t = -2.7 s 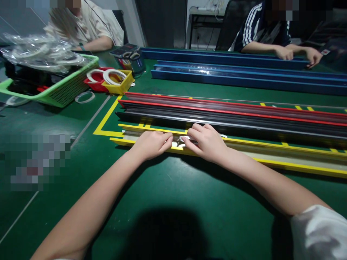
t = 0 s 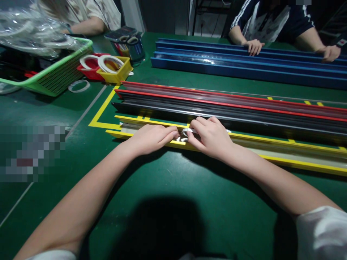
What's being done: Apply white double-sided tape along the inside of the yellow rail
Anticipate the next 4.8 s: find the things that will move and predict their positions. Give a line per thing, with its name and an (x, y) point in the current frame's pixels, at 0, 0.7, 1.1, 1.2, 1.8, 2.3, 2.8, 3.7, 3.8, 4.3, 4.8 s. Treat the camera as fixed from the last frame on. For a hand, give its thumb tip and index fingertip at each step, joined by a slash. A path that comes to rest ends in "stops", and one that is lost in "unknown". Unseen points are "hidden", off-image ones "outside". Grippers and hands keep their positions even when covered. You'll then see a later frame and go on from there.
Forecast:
white double-sided tape roll: (191, 133) (192, 133) (195, 132) (201, 132) (214, 133) stops
left hand: (177, 135)/(175, 137) (177, 135)/(175, 138) (177, 134)/(174, 138) (177, 134)/(174, 138) (182, 137)/(176, 139) (182, 138)/(177, 139) (182, 138)/(178, 139) (182, 144)/(184, 133) (183, 145)/(184, 133) (184, 147)/(186, 137) (192, 148)/(187, 136)
right hand: (189, 132)/(192, 133) (188, 133)/(193, 134) (190, 132)/(192, 135) (194, 132)/(197, 137) (208, 133)/(208, 139) (208, 133)/(208, 139) stops

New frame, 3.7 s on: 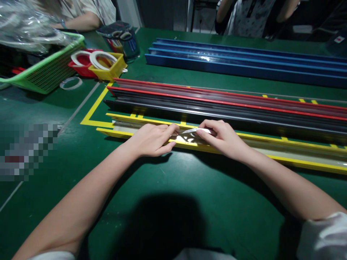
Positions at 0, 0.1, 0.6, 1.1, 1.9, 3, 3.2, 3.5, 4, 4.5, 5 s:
left hand: (174, 142)/(177, 131) (175, 143)/(177, 131) (177, 145)/(179, 135) (184, 146)/(180, 133) (189, 155)/(184, 132) (189, 152)/(182, 130) (192, 150)/(185, 132) (192, 148)/(188, 132) (191, 147)/(189, 135) stops
right hand: (198, 132)/(200, 138) (198, 132)/(200, 137) (198, 133)/(200, 137) (198, 133)/(200, 138) (198, 133)/(200, 137) (202, 129)/(206, 138) (202, 128)/(207, 138) (204, 125)/(208, 138) (202, 128)/(207, 138) (202, 129)/(205, 138) (201, 131)/(202, 137)

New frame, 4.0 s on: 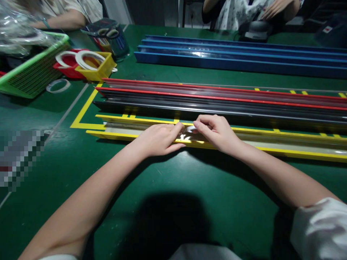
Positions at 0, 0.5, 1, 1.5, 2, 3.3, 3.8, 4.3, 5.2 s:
white double-sided tape roll: (198, 130) (198, 129) (199, 128) (200, 128) (199, 127) (201, 125) (189, 135) (192, 137) (193, 137)
long yellow rail: (216, 140) (216, 140) (216, 140) (216, 140) (216, 140) (226, 142) (194, 144) (183, 143) (182, 142)
left hand: (185, 144)/(182, 132) (186, 145)/(182, 131) (186, 144)/(184, 131) (186, 145)/(184, 131) (186, 147)/(182, 133) (172, 147)/(164, 143) (149, 151)/(139, 146) (153, 143)/(153, 143) (156, 143)/(158, 143)
right hand: (193, 124)/(199, 134) (193, 125)/(198, 134) (193, 128)/(195, 134) (192, 128)/(197, 132) (193, 127)/(196, 131) (195, 122)/(194, 128) (182, 137)/(183, 140) (188, 139)/(186, 140) (188, 139)/(189, 140)

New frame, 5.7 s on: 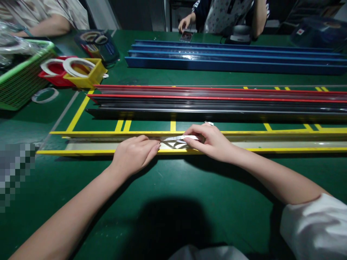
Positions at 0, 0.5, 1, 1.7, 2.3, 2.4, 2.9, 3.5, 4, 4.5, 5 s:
left hand: (159, 148)/(159, 144) (169, 154)/(161, 148) (169, 155)/(161, 148) (169, 156)/(163, 146) (174, 159)/(164, 150) (173, 158)/(164, 149) (173, 161)/(165, 147) (174, 160)/(166, 147) (173, 161)/(167, 146) (173, 160)/(168, 146) (174, 161)/(171, 145)

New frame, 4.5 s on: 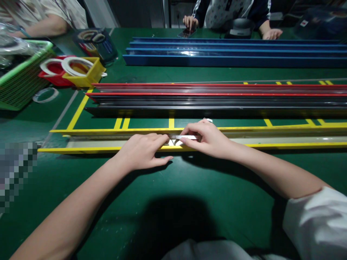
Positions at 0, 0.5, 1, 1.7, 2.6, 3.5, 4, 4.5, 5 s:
white double-sided tape roll: (188, 137) (188, 137) (188, 138) (189, 137) (187, 132) (189, 133) (189, 132) (200, 130) (199, 130)
left hand: (172, 157)/(167, 143) (172, 158)/(169, 142) (171, 158)/(171, 142) (171, 158)/(170, 142) (171, 157)/(171, 142) (179, 153)/(171, 143) stops
right hand: (183, 141)/(183, 141) (183, 142)/(184, 141) (183, 141)/(183, 141) (181, 141)/(194, 141) (186, 131)/(193, 135) (186, 132)/(193, 136) (189, 131)/(194, 136) (197, 129)/(202, 134) (196, 131)/(202, 134)

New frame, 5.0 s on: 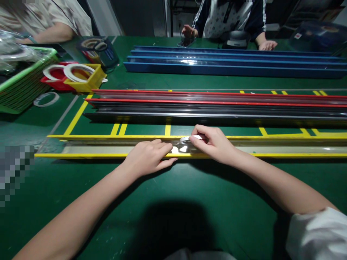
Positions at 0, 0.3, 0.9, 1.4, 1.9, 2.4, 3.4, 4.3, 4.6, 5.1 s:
left hand: (175, 159)/(168, 152) (175, 159)/(169, 152) (175, 159)/(171, 150) (175, 161)/(174, 149) (174, 162)/(176, 150) (177, 162)/(177, 151) (181, 160)/(178, 150) (181, 160)/(182, 149) stops

